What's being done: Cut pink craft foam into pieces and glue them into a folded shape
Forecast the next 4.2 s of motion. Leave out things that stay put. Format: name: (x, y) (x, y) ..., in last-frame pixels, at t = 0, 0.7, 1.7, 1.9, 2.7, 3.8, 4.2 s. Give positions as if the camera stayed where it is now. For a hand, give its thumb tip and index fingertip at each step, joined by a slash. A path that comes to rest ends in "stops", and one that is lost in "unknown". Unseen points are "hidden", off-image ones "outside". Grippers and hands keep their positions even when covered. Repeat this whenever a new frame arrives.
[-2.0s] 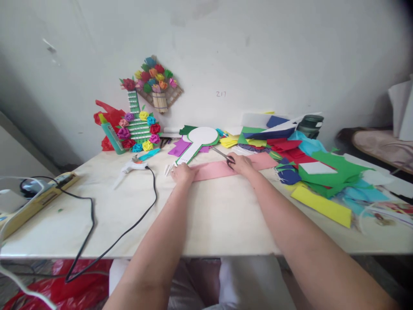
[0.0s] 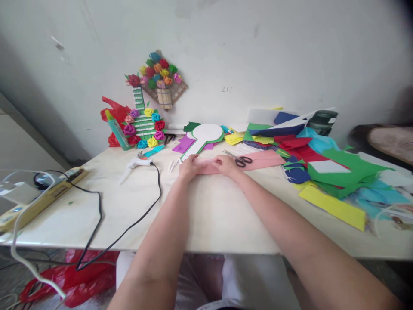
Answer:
short white strip: (177, 164) (177, 164) (189, 156) (200, 155) (203, 160) stops
left hand: (204, 165)/(198, 157) (193, 156)/(190, 155) (187, 155)/(187, 156) (201, 156)/(198, 154) unknown
right hand: (214, 164)/(213, 163) (208, 161)/(208, 162) (210, 162)/(206, 159) (210, 158)/(206, 160) (208, 155)/(208, 159) (207, 162)/(200, 161) (204, 161)/(210, 166)

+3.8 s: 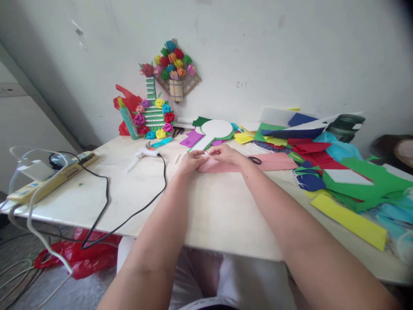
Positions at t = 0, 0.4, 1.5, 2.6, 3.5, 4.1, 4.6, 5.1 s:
right hand: (214, 158)/(207, 157) (212, 157)/(217, 162) (213, 158)/(218, 162) (215, 158)/(213, 158) (214, 159)/(216, 161) (215, 158)/(217, 161) (219, 158)/(221, 161) unknown

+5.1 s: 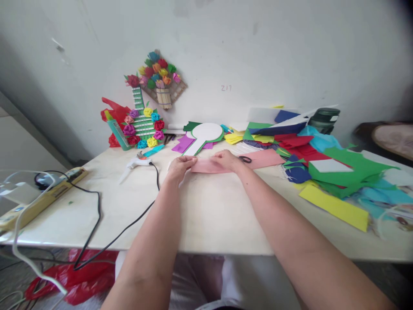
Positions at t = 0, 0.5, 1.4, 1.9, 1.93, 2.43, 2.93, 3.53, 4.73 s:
short white strip: (200, 159) (200, 159) (200, 159) (197, 158) (197, 158) (187, 158) (177, 161) stops
left hand: (196, 160)/(196, 159) (196, 160)/(196, 160) (197, 161)/(195, 160) (195, 159)/(195, 158) (195, 159)/(195, 157) (186, 156)/(184, 154) (176, 163)/(178, 159) (209, 159)/(212, 155) (201, 165)/(198, 156)

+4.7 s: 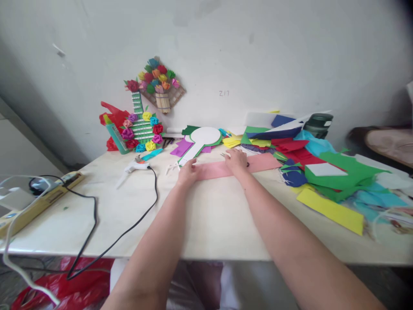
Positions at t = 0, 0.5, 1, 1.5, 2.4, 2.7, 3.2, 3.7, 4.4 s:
black-handled scissors: (244, 163) (232, 159) (246, 162) (225, 179) (218, 188) stops
left hand: (199, 169)/(196, 159) (205, 173)/(202, 166) (206, 173)/(202, 166) (189, 160)/(189, 154) (188, 158)/(190, 152) (190, 159)/(190, 153) (191, 159)/(190, 154) (192, 161)/(191, 155) (212, 174)/(215, 168)
right hand: (227, 155)/(226, 153) (228, 162)/(232, 159) (234, 158)/(234, 157) (218, 182)/(215, 177) (219, 173)/(220, 167) (227, 166)/(228, 164) (230, 164)/(232, 166) (230, 165)/(232, 167) (234, 160)/(236, 159)

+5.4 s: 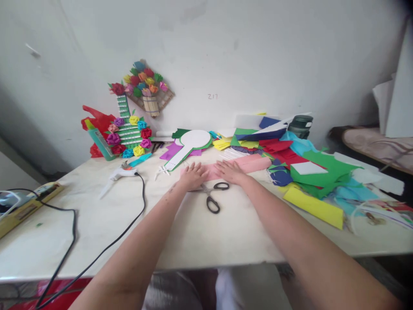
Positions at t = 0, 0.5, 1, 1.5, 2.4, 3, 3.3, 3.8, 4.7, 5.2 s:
thin white strip: hidden hidden (222, 155) (199, 153) (190, 174) (188, 176) (188, 176) (188, 176) (198, 175) (194, 176)
left hand: (203, 180)/(209, 172) (214, 178)/(218, 170) (212, 178)/(217, 170) (202, 160)/(205, 158) (184, 168)/(181, 172) (184, 175)/(178, 176) (183, 175)/(179, 175) (186, 171)/(184, 170) (191, 174)/(188, 174) (190, 169)/(188, 170)
right hand: (215, 171)/(214, 164) (227, 158)/(226, 160) (227, 157)/(226, 158) (206, 157)/(205, 156) (198, 174)/(196, 174) (195, 175)/(194, 175) (195, 175)/(194, 175) (195, 175)/(192, 175) (202, 169)/(201, 169) (203, 175)/(201, 174)

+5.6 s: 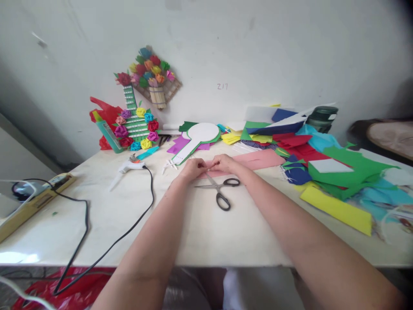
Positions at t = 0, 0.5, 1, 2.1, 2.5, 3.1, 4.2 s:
pink craft foam strip: (236, 164) (236, 164) (236, 164) (236, 164) (236, 164) (235, 162) (232, 152)
black-handled scissors: (217, 187) (218, 187) (220, 186) (224, 156) (222, 155) (218, 153) (213, 145)
left hand: (207, 169)/(206, 170) (206, 169)/(207, 168) (206, 169)/(208, 168) (214, 175)/(211, 168) (215, 174)/(214, 168) (216, 172)/(214, 167) (214, 166)/(208, 165)
right hand: (211, 169)/(209, 168) (221, 184)/(224, 180) (232, 194)/(225, 190) (228, 160)/(225, 155) (224, 159)/(222, 154) (221, 156)/(218, 151) (214, 150)/(214, 144)

